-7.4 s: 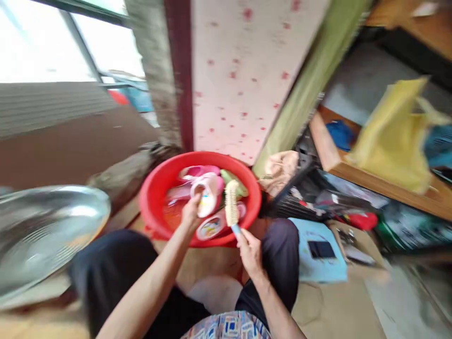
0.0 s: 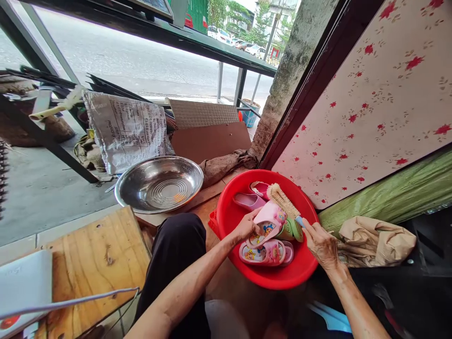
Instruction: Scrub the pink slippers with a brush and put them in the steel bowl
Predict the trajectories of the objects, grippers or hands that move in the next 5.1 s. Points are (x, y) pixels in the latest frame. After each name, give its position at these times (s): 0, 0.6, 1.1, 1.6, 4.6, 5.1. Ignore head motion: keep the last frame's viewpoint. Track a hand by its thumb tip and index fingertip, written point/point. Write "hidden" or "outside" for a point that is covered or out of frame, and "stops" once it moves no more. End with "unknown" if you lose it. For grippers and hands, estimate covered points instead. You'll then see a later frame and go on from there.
scrub brush with blue handle: (289, 208) (294, 208) (302, 217) (281, 220) (299, 211) (296, 217)
light pink cartoon slipper: (267, 224) (265, 219) (264, 216) (262, 213) hidden hidden
left hand: (261, 234)/(269, 210) (260, 230)/(267, 206) (258, 225)/(263, 202) (258, 228)/(256, 215) unknown
right hand: (308, 228)/(303, 220) (313, 231)/(310, 222) (317, 232)/(313, 227) (296, 239)/(292, 232) (311, 229)/(310, 223) (308, 235)/(306, 229)

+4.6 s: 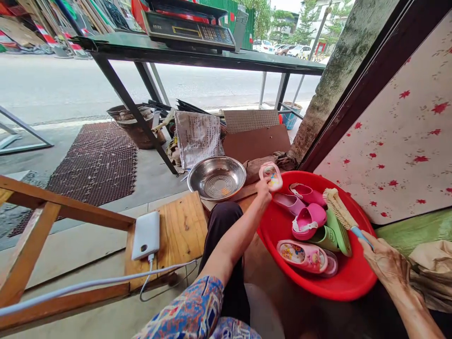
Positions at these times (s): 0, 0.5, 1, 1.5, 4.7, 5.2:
scrub brush with blue handle: (346, 218) (342, 223) (358, 214) (355, 218) hidden (319, 217)
right hand: (363, 240)/(361, 234) (357, 246)/(355, 239) (372, 239)/(370, 233) (372, 246)/(367, 242) unknown

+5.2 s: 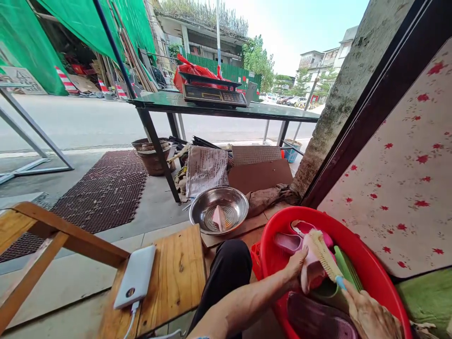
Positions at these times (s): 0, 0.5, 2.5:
scrub brush with blue handle: (329, 263) (327, 260) (353, 264)
right hand: (352, 300)/(343, 287) (347, 292)/(337, 278) (372, 303)/(365, 292)

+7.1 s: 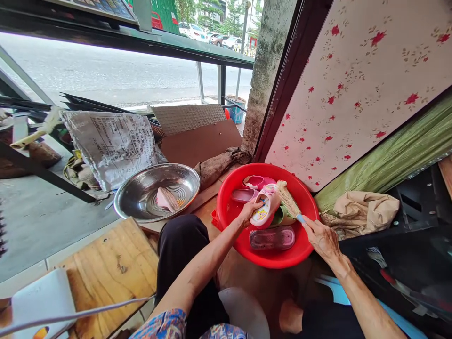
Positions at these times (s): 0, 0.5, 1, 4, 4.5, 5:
scrub brush with blue handle: (291, 204) (287, 200) (283, 208) (265, 244) (282, 215) (282, 222)
light pink cartoon slipper: (265, 205) (272, 222) (269, 208) (253, 202) (262, 210) (261, 211)
left hand: (266, 204)/(266, 198) (274, 223)/(278, 212) (263, 217)/(263, 194) (257, 206)/(247, 198) (261, 214)/(256, 204) (262, 215)/(257, 203)
right hand: (306, 224)/(301, 217) (302, 213)/(296, 207) (296, 221)/(294, 217) (279, 268)/(275, 257) (291, 233)/(289, 226) (295, 245)/(291, 236)

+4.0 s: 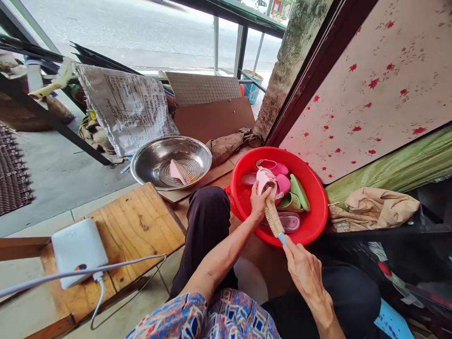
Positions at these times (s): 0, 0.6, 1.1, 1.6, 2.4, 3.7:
scrub brush with blue handle: (275, 224) (294, 200) (293, 207) (297, 184) (301, 190) (287, 202)
light pink cartoon slipper: (266, 185) (273, 194) (274, 194) (275, 194) (277, 193) (263, 184)
left hand: (270, 188)/(259, 180) (274, 197)/(268, 188) (275, 198)/(270, 186) unknown
right hand: (288, 247)/(284, 237) (302, 218)/(299, 212) (305, 229)/(301, 221) (310, 199)/(306, 193) (310, 203)/(305, 202) (300, 216)/(294, 212)

